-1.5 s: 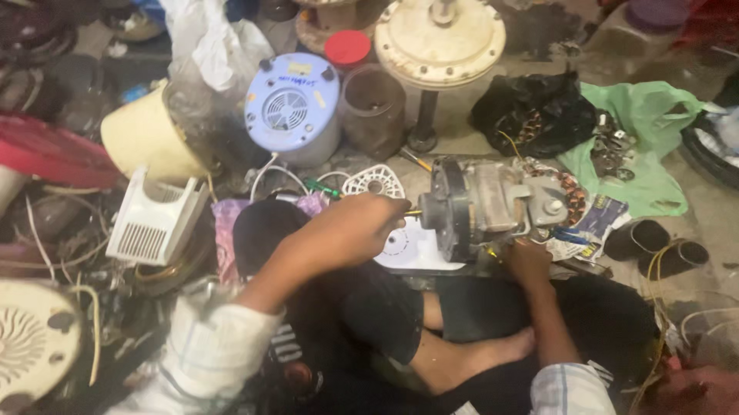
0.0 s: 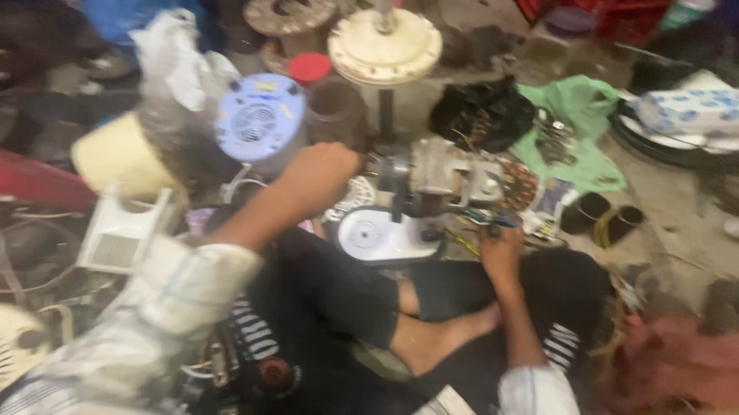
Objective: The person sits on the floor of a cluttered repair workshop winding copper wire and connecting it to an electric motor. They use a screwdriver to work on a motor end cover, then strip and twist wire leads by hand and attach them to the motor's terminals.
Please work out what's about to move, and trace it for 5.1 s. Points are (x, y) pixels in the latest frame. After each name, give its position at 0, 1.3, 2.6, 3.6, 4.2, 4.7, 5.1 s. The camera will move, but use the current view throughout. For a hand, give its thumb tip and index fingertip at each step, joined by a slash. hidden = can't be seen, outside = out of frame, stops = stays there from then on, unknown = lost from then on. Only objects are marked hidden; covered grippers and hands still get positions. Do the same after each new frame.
bunch of multicoloured wire leads: (491, 221) (460, 241) (461, 246) (469, 238) stops
small blue insulating sleeve: hidden (471, 276) (468, 279) (472, 265) (490, 284) stops
small blue insulating sleeve: hidden hidden hidden hidden (472, 263) (477, 263) (510, 309)
left hand: (342, 178)/(348, 173) (470, 257)/(462, 240) (466, 261)/(476, 258) (473, 246)/(484, 253) (473, 242)/(481, 246) (472, 244)/(483, 246) (474, 237)/(484, 239)
right hand: (471, 198)/(495, 172) (476, 259)/(491, 240) (483, 279)/(480, 286) (478, 261)/(480, 257) (509, 307)/(522, 284) (477, 264)/(478, 274) (495, 316)/(510, 312)

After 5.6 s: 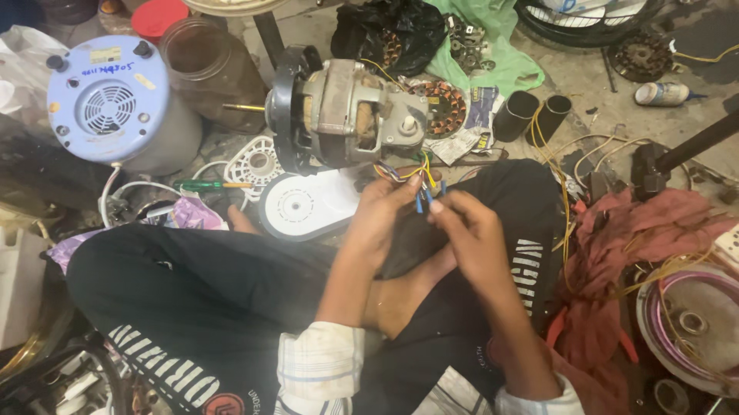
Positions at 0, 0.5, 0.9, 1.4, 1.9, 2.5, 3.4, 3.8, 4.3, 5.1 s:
grey fan motor with black end cover: (341, 111) (341, 111) (341, 111) (341, 111) (341, 111) (341, 111) (341, 111) (355, 121) (347, 114) (342, 113)
bunch of multicoloured wire leads: (411, 175) (409, 173) (410, 171) (413, 171) (414, 174) (445, 182) (416, 179) (430, 176) (414, 186) (400, 189)
small blue insulating sleeve: (457, 231) (442, 230) (430, 228) (430, 228) (430, 228) hidden hidden hidden hidden hidden
small blue insulating sleeve: (430, 196) (437, 210) (443, 221) (443, 221) (443, 221) hidden hidden hidden hidden hidden
small blue insulating sleeve: (419, 203) (417, 199) (454, 241) (435, 242) (435, 242) hidden hidden hidden hidden hidden
left hand: (415, 177)/(426, 176) (413, 176)/(425, 175) (413, 176)/(427, 179) (406, 191)/(406, 172) (408, 186)/(406, 178) (435, 189)/(438, 176) (421, 212)/(428, 203) (431, 222)/(434, 217) (401, 195)/(388, 174) (402, 202)/(393, 181)
right hand: (433, 208)/(431, 218) (419, 212)/(418, 213) (461, 259)/(463, 249) (458, 171)/(437, 175) (447, 185)/(449, 178) (480, 186)/(476, 183) (441, 170)/(435, 172) (460, 126)/(456, 139) (471, 166)/(459, 165) (422, 197)/(425, 193)

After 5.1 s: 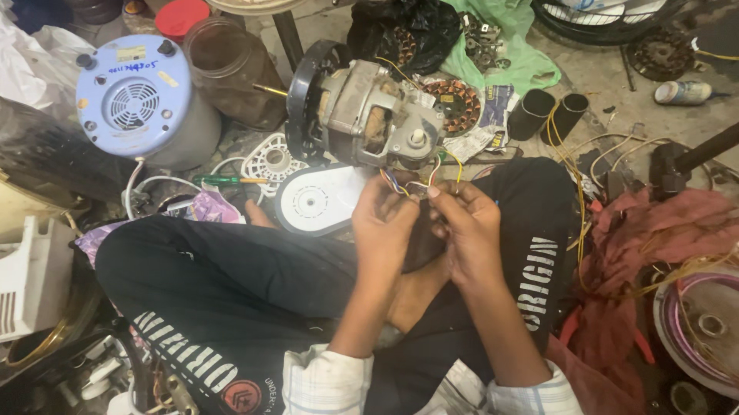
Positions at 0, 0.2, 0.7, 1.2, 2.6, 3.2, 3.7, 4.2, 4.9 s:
bunch of multicoloured wire leads: (413, 186) (410, 191) (415, 188) (421, 200) (414, 194) (414, 193) (415, 194) (412, 194) (395, 203)
left hand: (415, 199)/(406, 178) (414, 195)/(399, 172) (421, 190)/(399, 178) (424, 206)/(412, 186) (417, 200)/(411, 180) (420, 200)/(414, 177) (420, 198)/(414, 183) (417, 195)/(411, 174) (394, 197)/(393, 183)
right hand: (435, 194)/(438, 191) (432, 201)/(434, 194) (432, 191)/(429, 189) (437, 225)/(441, 220) (442, 219)/(434, 214) (424, 228)/(445, 210) (450, 172)/(443, 174) (458, 198)/(446, 195) (423, 192)/(425, 191)

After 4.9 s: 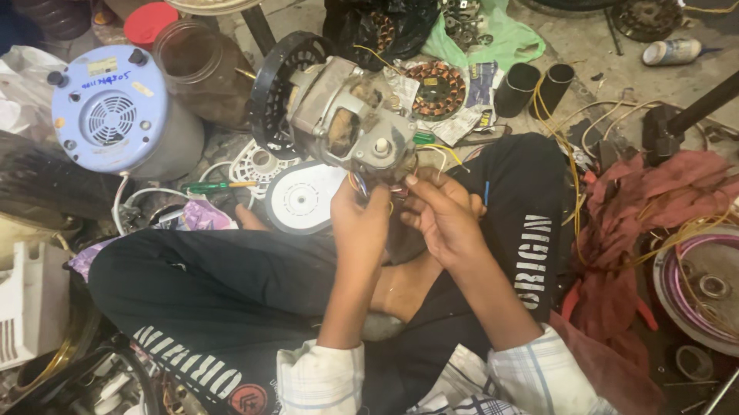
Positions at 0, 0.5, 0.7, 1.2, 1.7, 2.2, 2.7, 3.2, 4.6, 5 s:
bunch of multicoloured wire leads: (387, 193) (383, 186) (384, 188) (387, 186) (390, 181) (394, 182) (388, 178) (398, 178) (403, 170) (402, 165)
left hand: (385, 187)/(382, 173) (383, 189)/(376, 184) (378, 191)/(370, 174) (380, 192)/(376, 178) (386, 191)/(380, 184) (381, 196)/(372, 192) (388, 181)/(376, 183) (386, 195)/(375, 181) (394, 177)/(392, 176) (413, 176)/(412, 169)
right hand: (414, 179)/(416, 178) (415, 167)/(413, 164) (416, 165)/(412, 163) (424, 157)/(417, 156) (424, 160)/(420, 156) (417, 151)/(414, 143) (412, 176)/(422, 153) (409, 172)/(422, 153) (426, 175)/(422, 172) (429, 180)/(425, 175)

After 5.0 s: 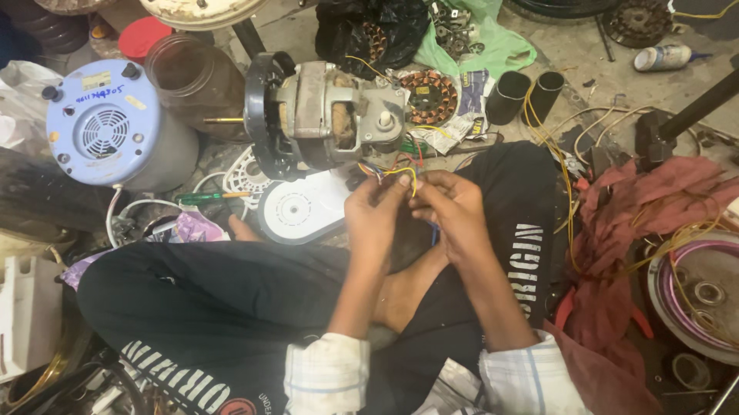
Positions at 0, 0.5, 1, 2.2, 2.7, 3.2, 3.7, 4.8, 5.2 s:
bunch of multicoloured wire leads: (395, 173) (398, 172) (398, 173) (391, 186) (387, 186) (388, 185) (387, 186) (376, 195) (375, 199)
left hand: (405, 184)/(405, 177) (405, 178)/(404, 171) (403, 177)/(401, 170) (392, 208)/(387, 208) (386, 199)/(382, 185) (397, 181)/(398, 174) (397, 182)/(392, 173) (383, 211)/(361, 196) (363, 215)/(365, 185)
right hand: (422, 188)/(418, 183) (443, 174)/(427, 192) (435, 198)/(451, 168) (445, 153)/(443, 145) (409, 186)/(405, 187) (419, 204)/(421, 189) (419, 195)/(412, 191) (424, 157)/(417, 155) (429, 165)/(405, 161)

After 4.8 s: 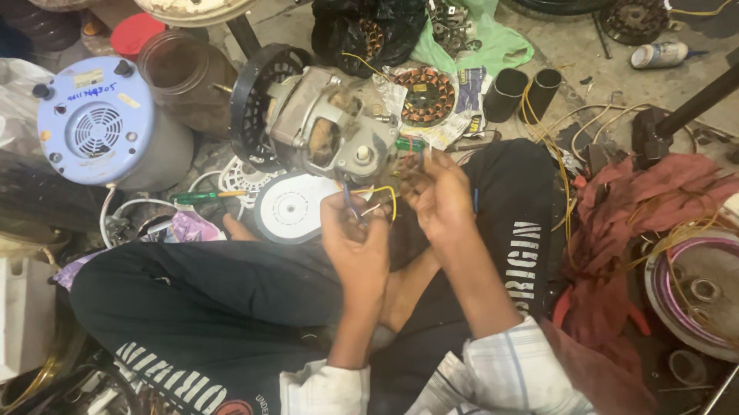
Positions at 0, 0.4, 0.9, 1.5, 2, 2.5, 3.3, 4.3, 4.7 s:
bunch of multicoloured wire leads: (374, 194) (373, 197) (377, 195) (379, 196) (383, 196) (385, 194) (380, 193) (369, 199) (346, 210)
left hand: (380, 210)/(359, 195) (361, 214)/(362, 184) (380, 190)/(373, 170) (394, 186)/(387, 187) (396, 189)/(391, 187) (397, 188)/(393, 186) (396, 189)/(394, 187) (394, 196)/(388, 193) (371, 205)/(366, 195)
right hand: (422, 155)/(415, 153) (427, 163)/(402, 159) (419, 180)/(411, 166) (413, 187)/(409, 184) (413, 205)/(419, 191) (423, 195)/(415, 198) (423, 200)/(411, 198) (411, 147)/(399, 156) (423, 113)/(413, 125)

